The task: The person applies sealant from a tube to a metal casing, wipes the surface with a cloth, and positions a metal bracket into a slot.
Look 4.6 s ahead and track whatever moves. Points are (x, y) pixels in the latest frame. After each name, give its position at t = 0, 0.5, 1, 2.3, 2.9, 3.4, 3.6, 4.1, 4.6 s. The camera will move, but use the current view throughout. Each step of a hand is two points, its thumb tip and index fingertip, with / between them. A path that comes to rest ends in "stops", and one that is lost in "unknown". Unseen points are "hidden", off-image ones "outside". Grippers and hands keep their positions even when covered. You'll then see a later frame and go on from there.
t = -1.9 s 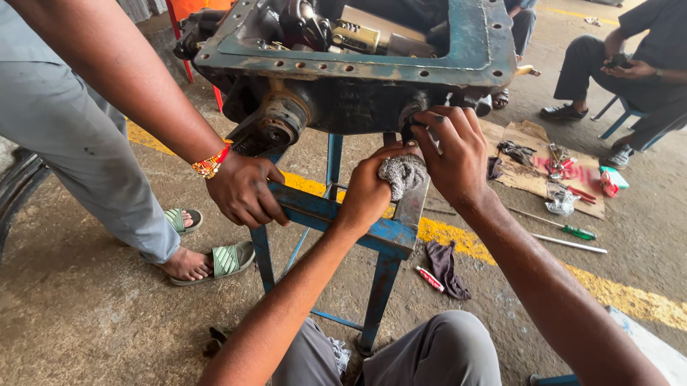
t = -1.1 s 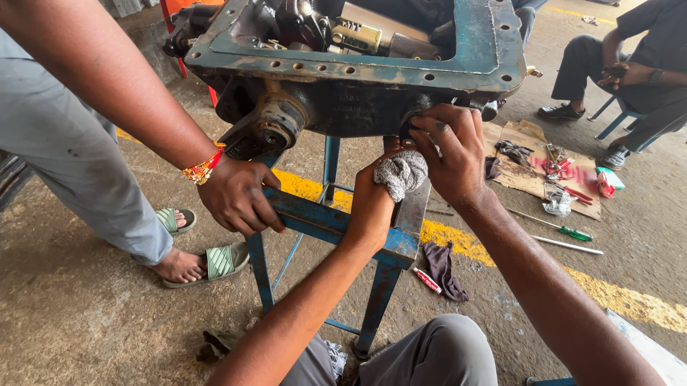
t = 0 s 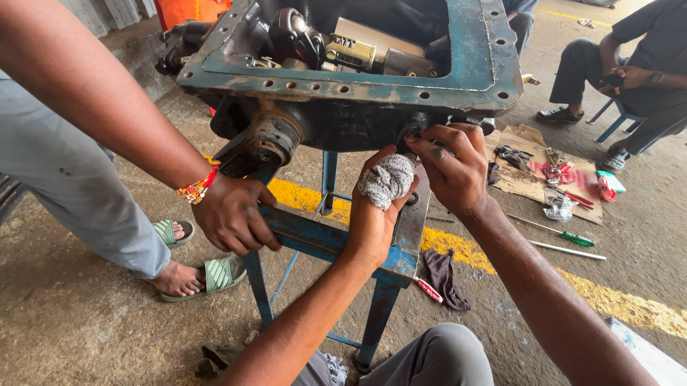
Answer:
right hand: (417, 148)/(411, 138) (410, 151)/(415, 140) (408, 149)/(417, 135) (406, 149)/(409, 140) (400, 151)/(406, 140) (411, 155)/(403, 140) stops

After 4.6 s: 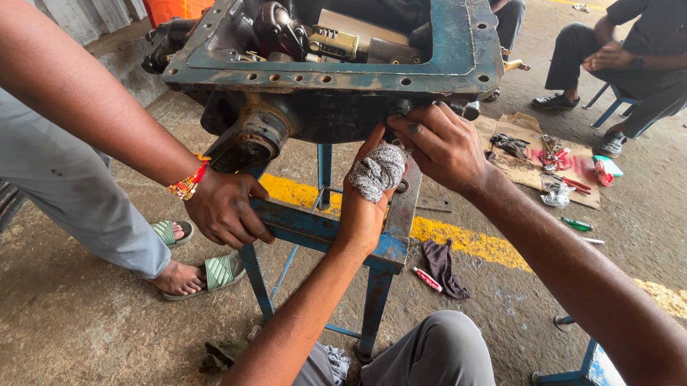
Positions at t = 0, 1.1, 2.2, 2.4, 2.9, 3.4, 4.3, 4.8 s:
left hand: (374, 154)/(382, 127) (382, 157)/(382, 127) (379, 153)/(379, 123) (377, 153)/(378, 124) (376, 153)/(377, 121) (371, 151)/(375, 122) (373, 154)/(372, 122) (362, 153)/(365, 123)
right hand: (399, 137)/(393, 122) (400, 134)/(398, 117) (395, 133)/(396, 119) (389, 130)/(407, 123) (388, 130)/(394, 116) (381, 132)/(391, 115) (388, 133)/(385, 117) (386, 132)/(383, 119)

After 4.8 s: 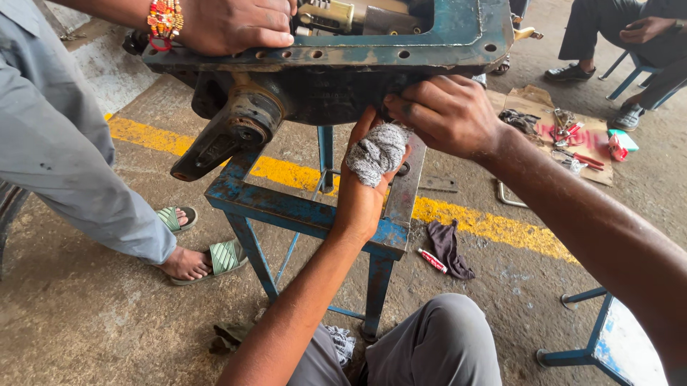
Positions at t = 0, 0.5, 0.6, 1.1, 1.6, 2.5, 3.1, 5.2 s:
grey speckled cloth: (377, 153) (370, 148) (367, 145) (358, 138) (360, 142) (330, 179) (274, 124) hidden
small metal cylindrical part: hidden hidden hidden hidden hidden (391, 169) (328, 254) hidden
left hand: (369, 140)/(372, 109) (368, 137)/(379, 115) (368, 136)/(386, 118) (363, 137)/(384, 118) (364, 143)/(383, 125) (341, 169)/(350, 139) (299, 127)/(341, 86) unknown
right hand: (394, 118)/(391, 105) (390, 116)/(409, 107) (395, 119)/(407, 110) (404, 112)/(409, 107) (389, 120)/(402, 113) (418, 170)/(408, 164) (339, 272)/(340, 265) (347, 251)/(356, 250)

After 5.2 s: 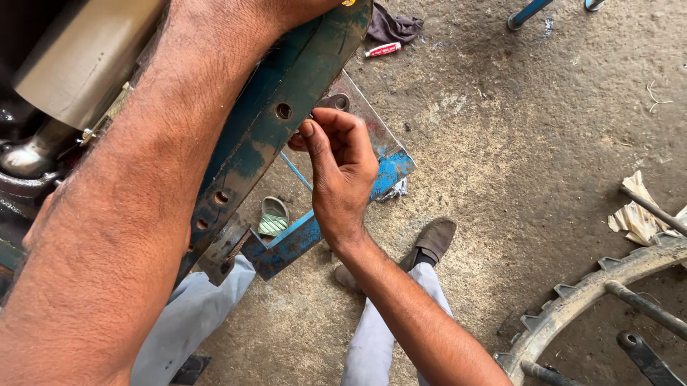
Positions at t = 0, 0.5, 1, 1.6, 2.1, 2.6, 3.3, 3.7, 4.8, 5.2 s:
grey speckled cloth: hidden hidden outside outside (382, 10) (382, 24) (379, 25) (366, 17) outside outside
right hand: (309, 128)/(314, 116) (294, 130)/(299, 121) (290, 138)/(285, 150) (304, 153)/(296, 171) (312, 150)/(307, 162) (313, 148)/(308, 171) (305, 151)/(301, 166) (301, 158)/(298, 173) (318, 132)/(314, 153) (322, 128)/(316, 149)

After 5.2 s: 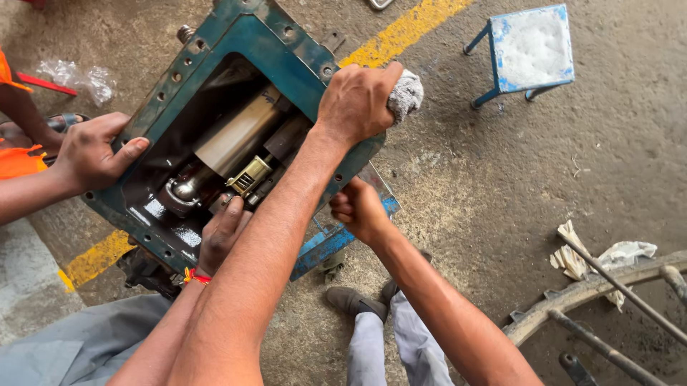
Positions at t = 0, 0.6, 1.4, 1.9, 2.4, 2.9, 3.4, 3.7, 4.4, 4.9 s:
grey speckled cloth: (405, 94) (394, 105) (401, 98) (396, 98) (391, 92) (391, 98) (391, 107) (386, 116) (393, 235) (420, 246)
light blue-grey rag: hidden hidden hidden (409, 228) (409, 228) (409, 228) (409, 228) (409, 228) (409, 228) (462, 181)
left hand: (375, 90)/(385, 86) (383, 105)/(378, 99) (390, 95)/(383, 89) (376, 93)/(378, 89) (380, 89)/(375, 87) (377, 93)/(374, 90) (384, 99)/(374, 101) (394, 117)/(388, 103) (390, 235)/(389, 228) (421, 244)/(428, 242)
right hand: (344, 172)/(341, 187) (340, 187)/(335, 197) (337, 180)/(342, 192) (336, 177)/(339, 189) (338, 176)/(337, 190) (334, 179)/(337, 189) (377, 234)/(372, 244) (432, 271)/(428, 273) (423, 241)/(422, 243) (433, 225)/(427, 222)

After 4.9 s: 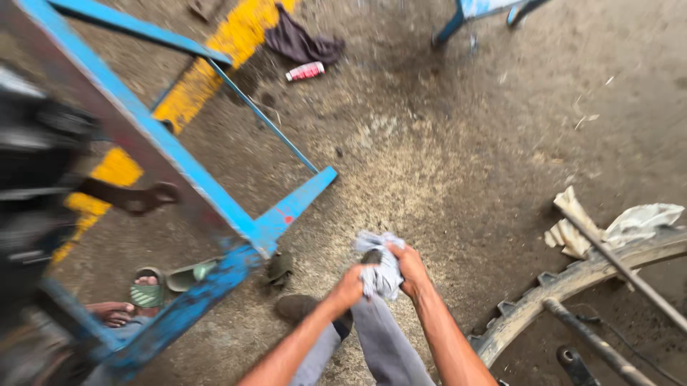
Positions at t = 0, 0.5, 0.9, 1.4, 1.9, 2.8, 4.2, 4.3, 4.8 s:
grey speckled cloth: (372, 281) (329, 326) (289, 122) (282, 122) (342, 111) (309, 17) outside outside (358, 134)
light blue-grey rag: (384, 257) hidden hidden (242, 8) outside hidden hidden hidden hidden
dark purple cloth: (301, 43) (301, 43) (301, 43) (301, 43) (240, 9) (270, 4) stops
left hand: (374, 279)/(384, 273) (350, 312)/(351, 271) (287, 112)/(280, 72) (283, 110)/(270, 99) (337, 100)/(337, 100) (301, 5)/(290, 9) outside outside (342, 139)/(329, 148)
right hand: (390, 245)/(382, 241) (388, 337)/(357, 324) (438, 153)/(423, 159) (316, 50)/(310, 45) (273, 26)/(271, 27) (337, 25)/(326, 42) outside outside (411, 97)/(409, 134)

